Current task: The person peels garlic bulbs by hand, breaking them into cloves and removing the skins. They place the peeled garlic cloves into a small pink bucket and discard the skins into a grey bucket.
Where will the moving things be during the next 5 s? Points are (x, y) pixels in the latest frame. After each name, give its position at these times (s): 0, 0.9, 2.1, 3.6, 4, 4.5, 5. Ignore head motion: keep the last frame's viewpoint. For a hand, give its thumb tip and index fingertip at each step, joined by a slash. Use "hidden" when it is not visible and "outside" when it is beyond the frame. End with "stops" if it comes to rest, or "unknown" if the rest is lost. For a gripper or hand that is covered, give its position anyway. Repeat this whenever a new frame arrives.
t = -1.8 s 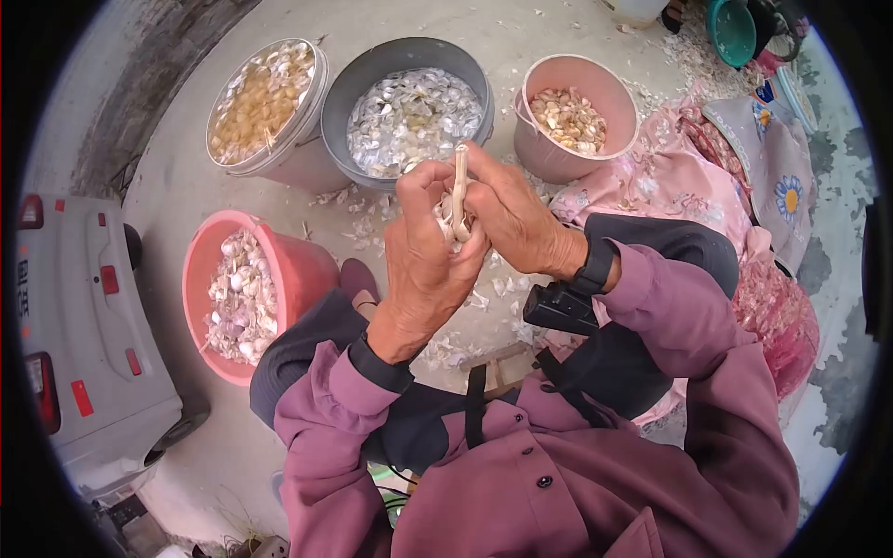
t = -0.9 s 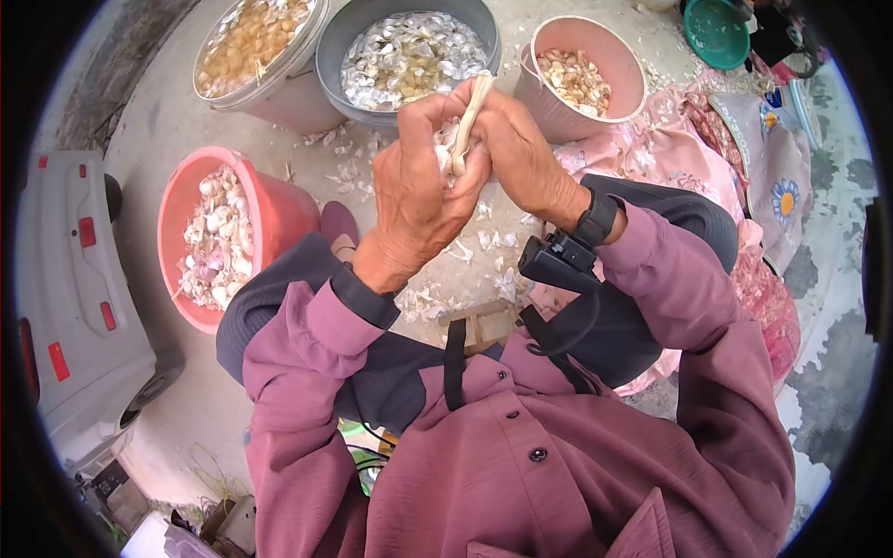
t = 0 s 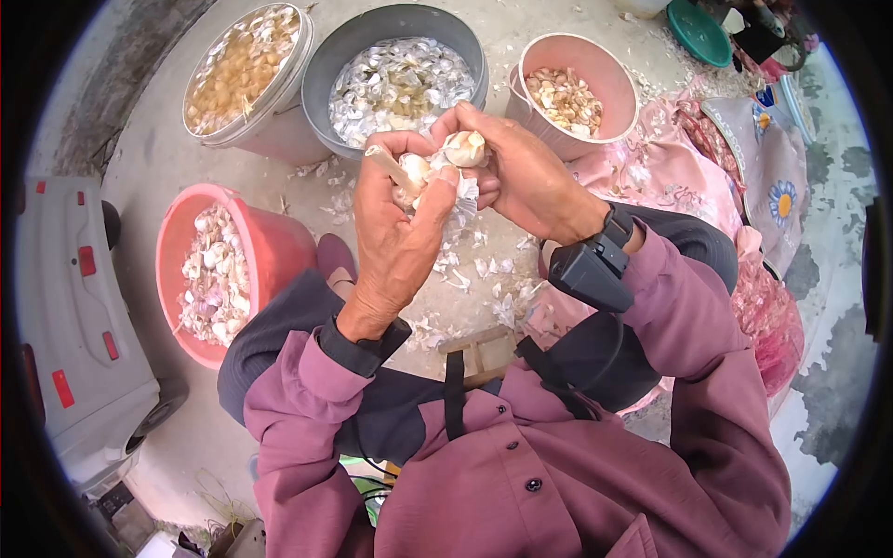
garlic bulb with long stem: (416, 179) (417, 163) (435, 184) (428, 160) (397, 169) (403, 178) (434, 217)
handful of garlic cloves: (465, 148) (481, 118) hidden (485, 136) (484, 132) hidden hidden
left hand: (447, 168)/(425, 148) (432, 179)/(413, 140) (456, 199)/(428, 159) (417, 151)/(411, 126) (412, 159)/(410, 144) (432, 177)/(394, 159) (468, 242)/(459, 191)
right hand: (466, 106)/(438, 141) (487, 105)/(455, 101) (433, 174)/(442, 174) (488, 110)/(455, 114) (520, 75)/(458, 88) (424, 9)/(413, 9) (415, 221)/(430, 205)

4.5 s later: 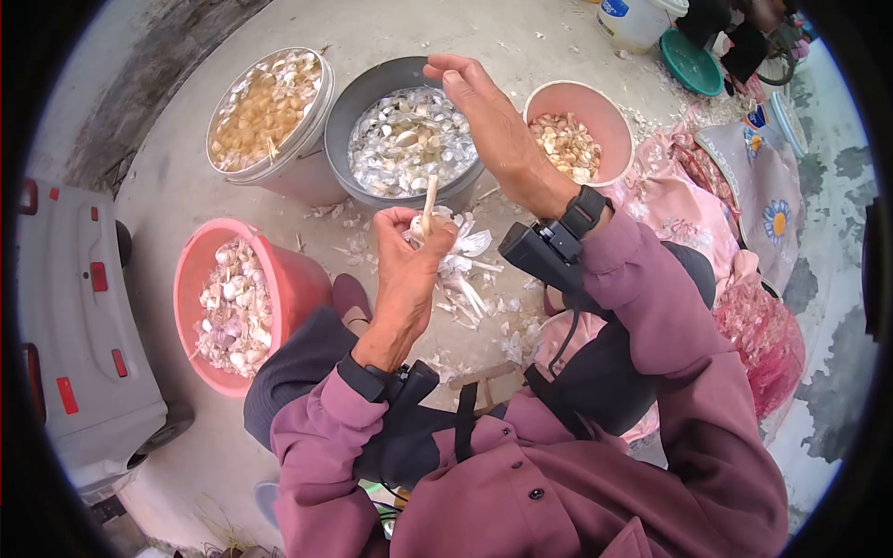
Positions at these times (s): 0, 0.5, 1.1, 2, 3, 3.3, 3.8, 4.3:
garlic bulb with long stem: (426, 227) (455, 262) (476, 273) (441, 229) (519, 343) (506, 352) (495, 380) (476, 384)
white garlic cloves: hidden hidden hidden (467, 199) (537, 321) (535, 336) hidden hidden
left hand: (452, 227)/(417, 210) (483, 284)/(474, 238) (490, 298)/(488, 297) (459, 237)/(460, 235) (542, 345)/(532, 320) (529, 346)/(523, 333) (494, 375)/(476, 376) (470, 387)/(456, 380)
right hand: (447, 80)/(434, 74) (441, 266)/(451, 252) (460, 247)/(476, 258) (462, 181)/(447, 192) (554, 279)/(492, 279) (539, 297)/(487, 301) (516, 314)/(492, 311) (510, 322)/(494, 317)

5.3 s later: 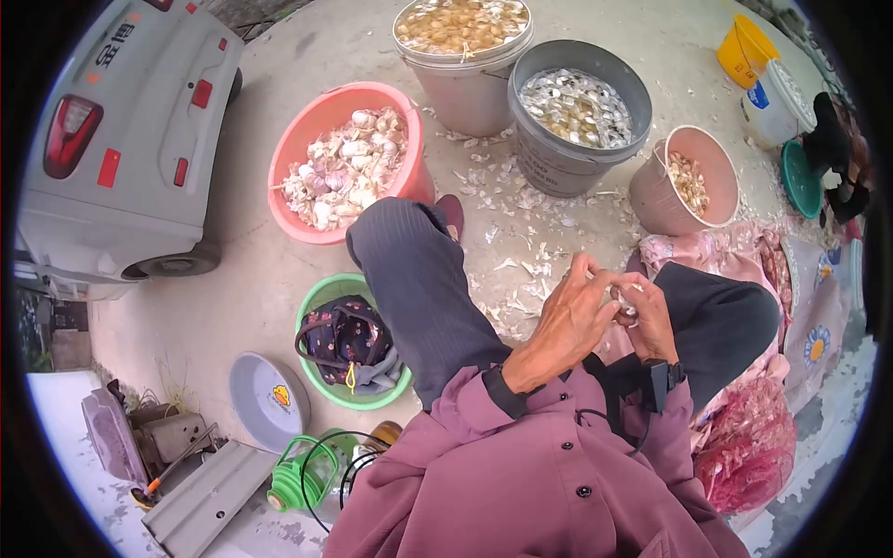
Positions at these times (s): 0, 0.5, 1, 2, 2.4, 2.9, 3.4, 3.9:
white garlic cloves: (624, 304) (609, 283) (613, 272) hidden hidden hidden hidden hidden
purple-streaked garlic bulb: (332, 181) (332, 181) (337, 176) (557, 160) (597, 283) (561, 284) (561, 280) (581, 277)
left hand: (613, 306)/(618, 280) (285, 132)/(286, 126) (321, 190)/(321, 164) (537, 140)/(541, 140) (618, 308)/(619, 250) (571, 303)/(567, 269) (578, 301)/(570, 264) (595, 292)/(588, 248)
right hand: (627, 280)/(617, 282) (597, 284)/(597, 277) (617, 268)/(603, 257) (608, 210)/(605, 142) (615, 290)/(613, 265) (587, 296)/(585, 286) (590, 284)/(590, 279) (617, 272)/(619, 254)

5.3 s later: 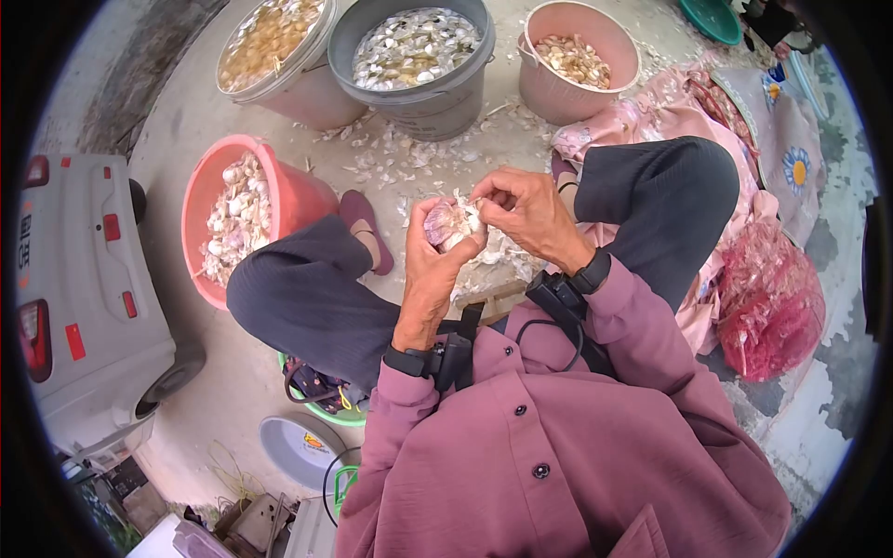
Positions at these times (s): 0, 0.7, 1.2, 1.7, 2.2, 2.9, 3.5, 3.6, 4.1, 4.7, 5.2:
purple-streaked garlic bulb: (452, 223) (472, 217) (477, 235) (471, 230) (463, 223) (451, 217) (470, 219) (473, 225) (475, 197) (461, 90) (425, 75)
left hand: (481, 238)/(453, 201) (480, 228)/(440, 167) (509, 249)/(468, 182) (498, 250)/(466, 188) (490, 246)/(455, 191) (472, 237)/(434, 182) (479, 236)/(474, 203) (485, 237)/(480, 208) (487, 208)/(474, 176) (474, 92)/(474, 58) (437, 92)/(425, 53)
right hand: (486, 205)/(479, 196) (496, 206)/(485, 187) (504, 231)/(489, 220) (497, 222)/(489, 212) (489, 201)/(481, 195) (503, 194)/(501, 182) (499, 212)/(498, 204) (504, 217)/(508, 214) (500, 182)/(506, 183) (502, 80)/(508, 82) (451, 62)/(466, 57)

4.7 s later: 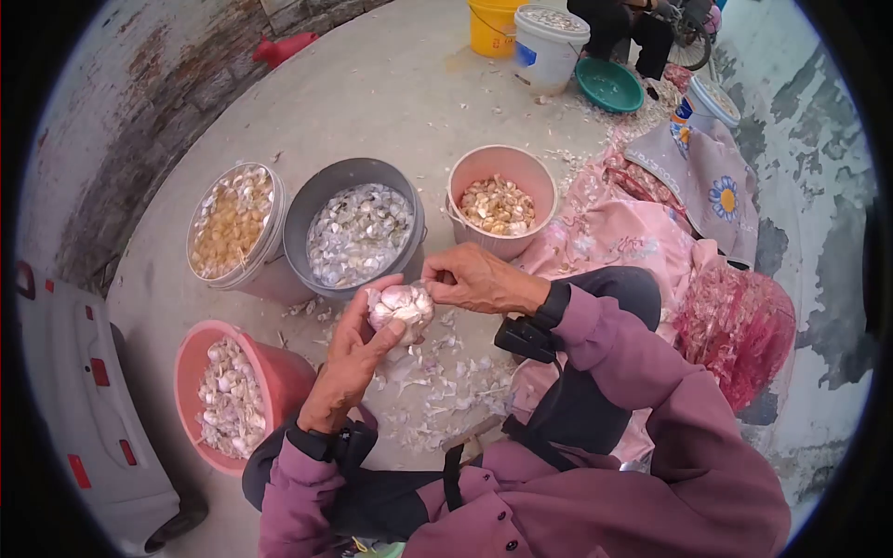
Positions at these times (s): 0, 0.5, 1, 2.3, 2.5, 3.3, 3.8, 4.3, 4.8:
purple-streaked garlic bulb: (400, 310) (370, 304) (384, 314) (342, 308) (334, 307) (344, 304) (325, 323) (296, 339) (326, 316)
left hand: (409, 323)/(404, 281) (382, 322)/(366, 280) (417, 323)/(380, 285) (368, 316)/(331, 277) (360, 320)/(328, 276) (360, 315)/(334, 278) (293, 312)/(312, 292) (258, 324)/(280, 306) (305, 306)/(309, 301)
right hand: (430, 288)/(437, 285) (387, 296)/(399, 276) (383, 287)/(380, 294) (394, 283)/(374, 293) (394, 288)/(367, 286) (417, 254)/(405, 261) (581, 144)/(516, 107) (520, 279)/(531, 268) (498, 286)/(506, 274)

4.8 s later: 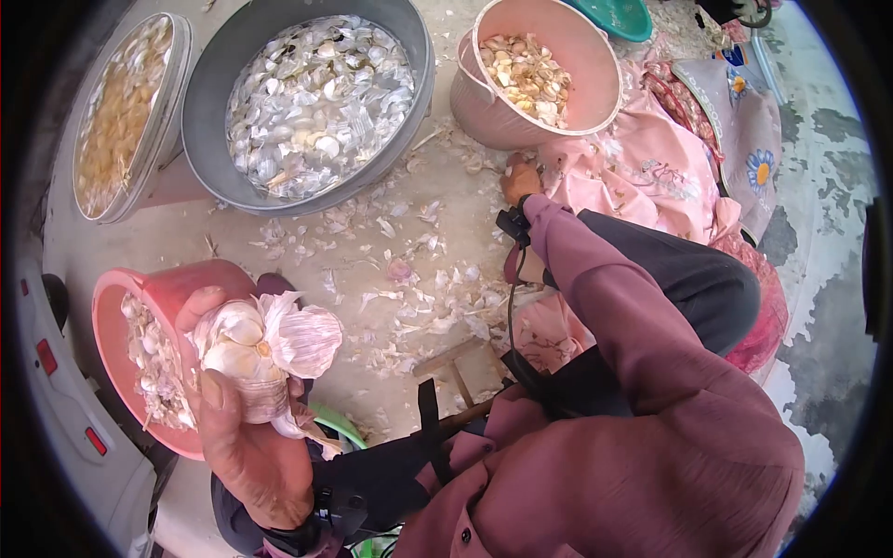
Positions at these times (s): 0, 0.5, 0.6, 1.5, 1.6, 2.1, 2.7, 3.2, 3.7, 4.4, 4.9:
purple-streaked garlic bulb: (251, 352) (307, 401) (312, 425) (243, 460) (243, 462) (291, 414) (309, 385) (369, 465) (316, 441) (326, 386) (417, 458)
large yellowish garlic clove: hidden (466, 217) (469, 234) (233, 396) (241, 413) (309, 371) (358, 345) (388, 386) (354, 374) (400, 347) (456, 387)
left hand: (196, 384)/(209, 294) (286, 393)/(286, 330) (291, 399)/(285, 353) (296, 447)/(194, 346) (309, 446)/(202, 364) (326, 379)/(268, 344) (380, 367)/(319, 308) (408, 463)/(354, 313) (392, 426)/(328, 314) (424, 373)/(387, 304) (419, 428)/(427, 307)
right hand: (500, 176)/(512, 162) (453, 255)/(461, 215) (453, 284)/(455, 232) (319, 457)/(259, 317) (319, 475)/(270, 346) (384, 386)/(347, 331) (403, 333)/(411, 302) (456, 337)/(465, 279) (537, 303)/(509, 256) (485, 318)/(469, 313) (535, 363)/(506, 332)

